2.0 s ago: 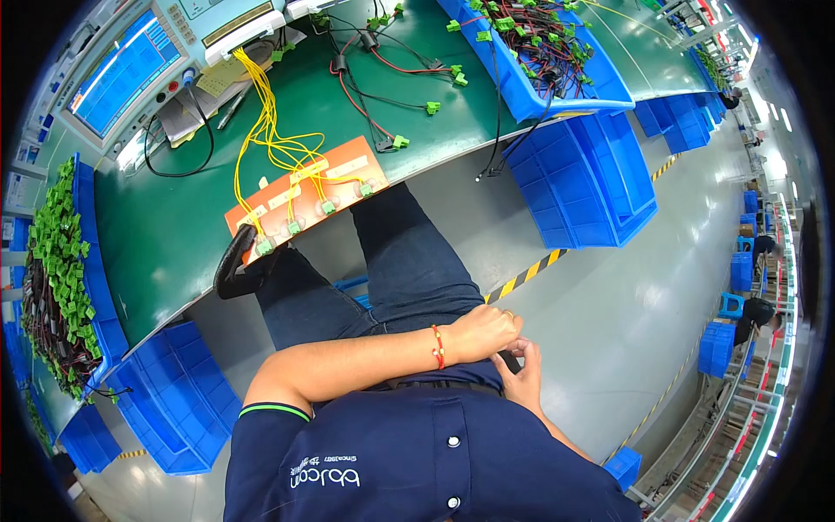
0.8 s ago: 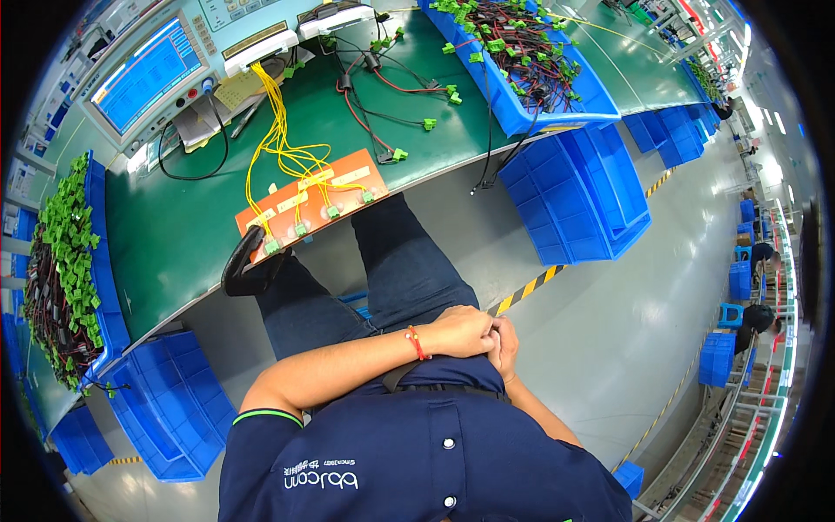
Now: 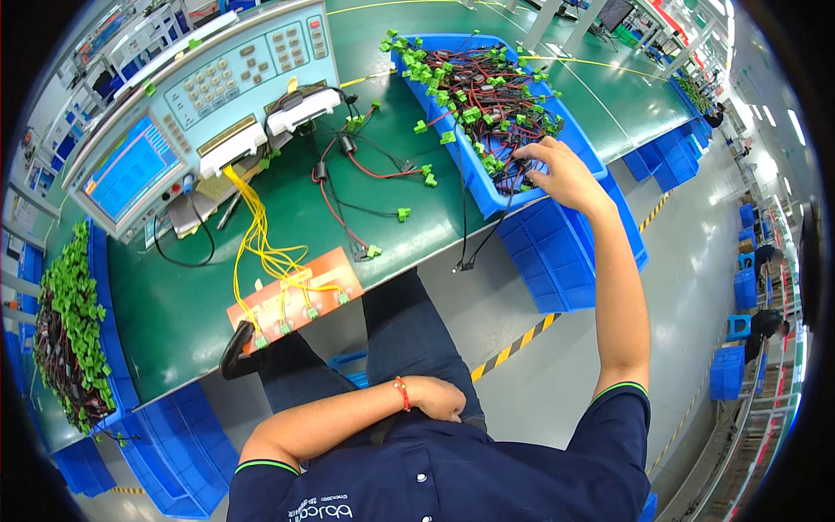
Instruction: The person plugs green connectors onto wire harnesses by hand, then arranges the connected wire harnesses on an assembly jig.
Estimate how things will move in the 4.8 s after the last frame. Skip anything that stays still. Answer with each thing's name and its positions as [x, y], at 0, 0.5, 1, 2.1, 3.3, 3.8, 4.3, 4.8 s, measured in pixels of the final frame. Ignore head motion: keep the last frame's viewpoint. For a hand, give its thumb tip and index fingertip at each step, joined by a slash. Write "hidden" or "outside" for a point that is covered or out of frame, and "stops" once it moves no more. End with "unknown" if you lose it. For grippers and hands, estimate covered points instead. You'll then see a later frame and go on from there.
red-black wire harness with green connectors: hidden hidden hidden [570, 134] [369, 365] [304, 387] [278, 398] [292, 368]
left hand: [462, 422]/[443, 411] [506, 386]/[502, 402] [453, 375]/[444, 370] [375, 391]/[373, 376] [373, 381]/[384, 375] [303, 417]/[299, 398] [276, 444]/[270, 425] [307, 376]/[329, 372]
right hand: [533, 174]/[522, 156] [538, 127]/[536, 121] [507, 118]/[496, 111] [606, 73]/[576, 77] [371, 328]/[360, 338] [290, 360]/[283, 366] [279, 353]/[271, 361] [317, 386]/[298, 367]

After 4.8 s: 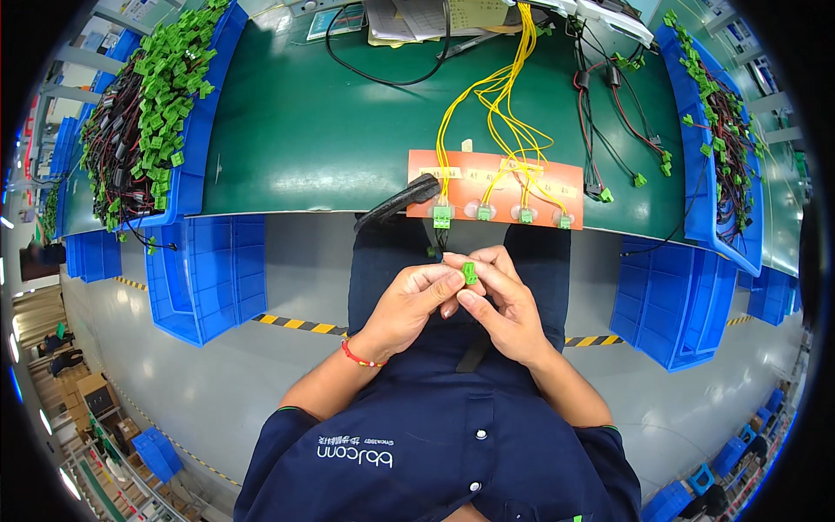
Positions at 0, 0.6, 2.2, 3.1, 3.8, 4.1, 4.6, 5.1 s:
red-black wire harness with green connectors: [444, 258] [453, 260] [465, 275] [463, 271] [473, 290] [471, 295] [470, 301] [470, 308]
left hand: [459, 277]/[480, 284] [434, 277]/[428, 246] [450, 300]/[449, 282] [457, 320]/[460, 298] [471, 319]/[471, 314] [471, 322]/[472, 317] [472, 327]/[475, 320] [487, 357]/[502, 355]
right hand: [464, 295]/[453, 261] [482, 247]/[465, 246] [524, 247]/[496, 253] [523, 236]/[494, 246] [570, 252]/[540, 255] [554, 252]/[538, 249] [554, 250]/[529, 272] [555, 255]/[518, 261]

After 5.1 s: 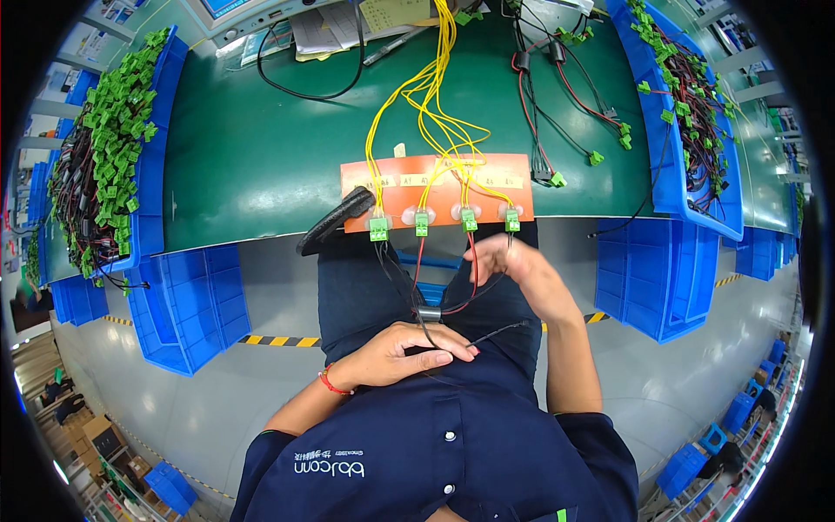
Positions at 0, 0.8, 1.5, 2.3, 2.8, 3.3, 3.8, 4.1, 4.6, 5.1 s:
red-black wire harness with green connectors: [429, 313] [426, 276] [450, 322] [393, 316] [436, 320] [440, 315] [422, 324] [412, 296] [378, 270] [390, 274]
red-black wire harness with green connectors: hidden hidden hidden [730, 190] [691, 246] [618, 262] [514, 281] [475, 272] [421, 289] [424, 302]
left hand: [452, 361]/[469, 357] [399, 258]/[416, 243] [430, 319]/[438, 347] [418, 306]/[443, 315] [471, 311]/[492, 315] [475, 312]/[499, 297] [452, 322]/[478, 272] [437, 289]/[454, 259] [389, 256]/[402, 259] [392, 262]/[388, 242]
right hand: [510, 250]/[474, 259] [540, 281]/[503, 287] [479, 271]/[456, 300] [760, 196]/[752, 180] [690, 292]/[697, 274] [690, 277]/[715, 253] [465, 300]/[462, 283] [457, 285]/[453, 268] [454, 271]/[443, 250] [449, 277]/[435, 269]

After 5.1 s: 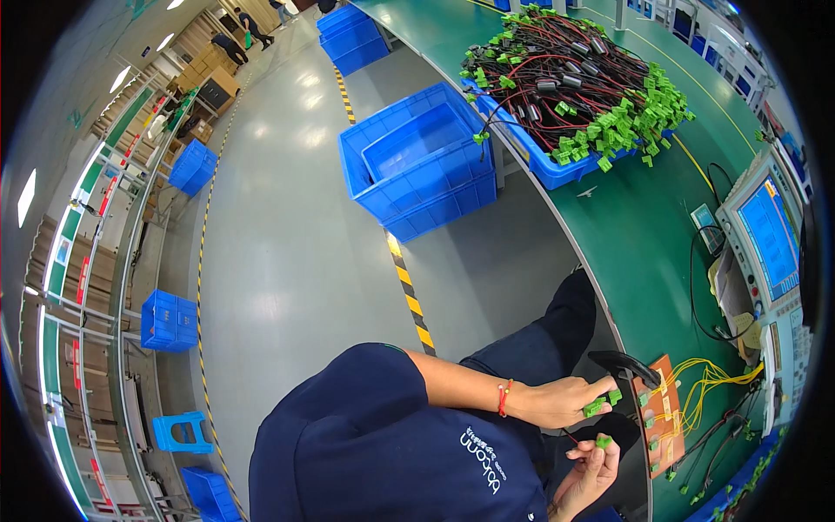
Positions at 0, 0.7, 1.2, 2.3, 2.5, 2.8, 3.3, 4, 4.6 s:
red-black wire harness with green connectors: [592, 407] [595, 392] [597, 383] [564, 415] [565, 409] [567, 394] [576, 397] [577, 421] [587, 438]
red-black wire harness with green connectors: [577, 438] [584, 436] [597, 428] [574, 436] [575, 441] [584, 443] [600, 440] stops
left hand: [606, 407]/[612, 395] [616, 400]/[605, 422] [620, 392]/[613, 409] [568, 433]/[572, 439] [582, 423]/[582, 424] [591, 401]/[596, 401] [597, 416]/[592, 425] [595, 444]/[593, 446] [603, 460]/[598, 462]
right hand: [602, 447]/[601, 434] [618, 440]/[606, 429] [629, 430]/[616, 419] [619, 481]/[616, 460] [625, 462]/[611, 444] [628, 448]/[605, 436] [634, 489]/[644, 468] [637, 457]/[626, 441] [593, 464]/[607, 455]

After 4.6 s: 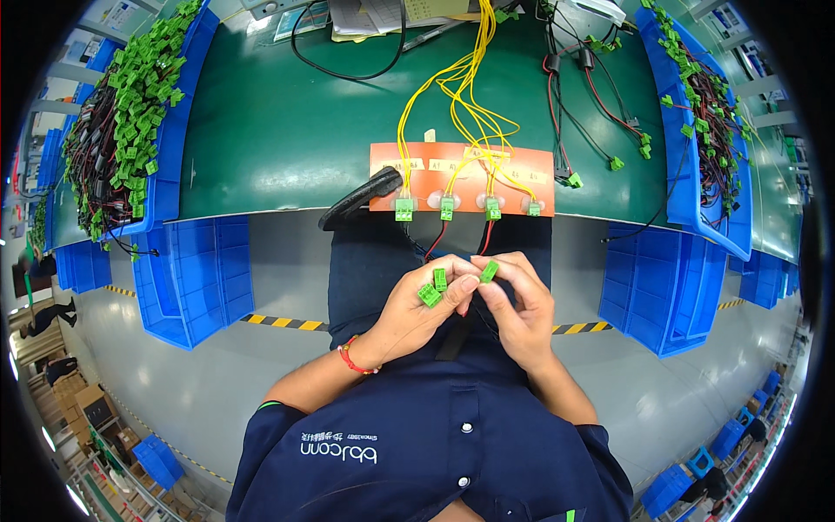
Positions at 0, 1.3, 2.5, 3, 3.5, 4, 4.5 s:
red-black wire harness with green connectors: [432, 290] [449, 289] [405, 276] [395, 294] [381, 293] [410, 304] [434, 308]
red-black wire harness with green connectors: [459, 265] [446, 247] [461, 305] [408, 280] [393, 279] [420, 290] [444, 294]
red-black wire harness with green connectors: hidden hidden hidden hidden [757, 195] [728, 237] [498, 296]
left hand: [475, 282]/[482, 280] [471, 274]/[473, 274] [439, 264]/[453, 289] [436, 299]/[451, 298] [422, 285]/[442, 292] [454, 301]/[472, 301] [484, 303]/[508, 276]
right hand: [481, 287]/[481, 264] [523, 279]/[500, 276] [504, 245]/[479, 262] [679, 159]/[698, 131] [776, 223]/[778, 216] [759, 303]/[759, 298] [507, 303]/[531, 311]

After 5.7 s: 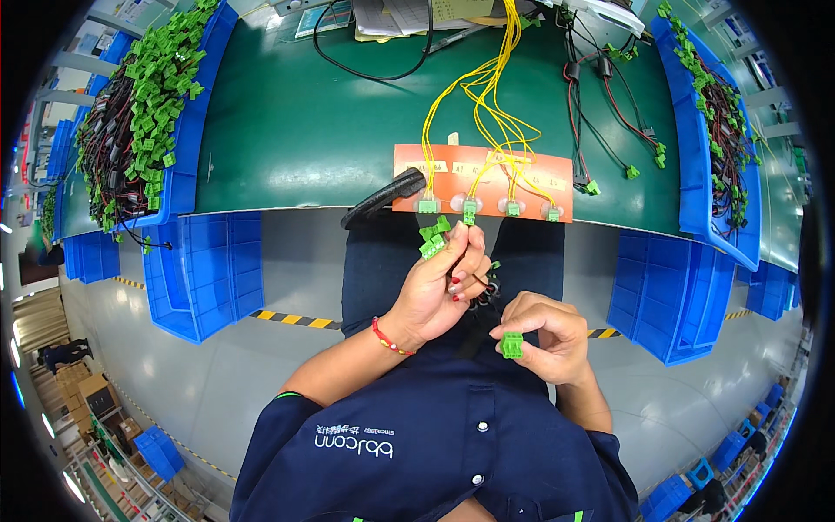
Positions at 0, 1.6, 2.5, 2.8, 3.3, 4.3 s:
red-black wire harness with green connectors: [433, 244] [388, 247] [428, 322] [455, 303] [443, 303] [456, 314]
red-black wire harness with green connectors: [440, 232] [397, 235] [436, 313] [464, 290] [452, 288] [468, 302]
red-black wire harness with green connectors: [487, 290] [452, 267] [478, 279] [477, 274] [474, 277] [470, 273]
left hand: [456, 224]/[477, 243] [417, 223]/[453, 231] [456, 288]/[475, 268] [493, 296]/[500, 288] [482, 292]/[486, 285] [494, 305]/[500, 291]
right hand: [503, 346]/[499, 332] [476, 268]/[475, 256] [543, 295]/[541, 282] [548, 276]/[566, 255] [554, 274]/[531, 254] [522, 230]/[501, 239]

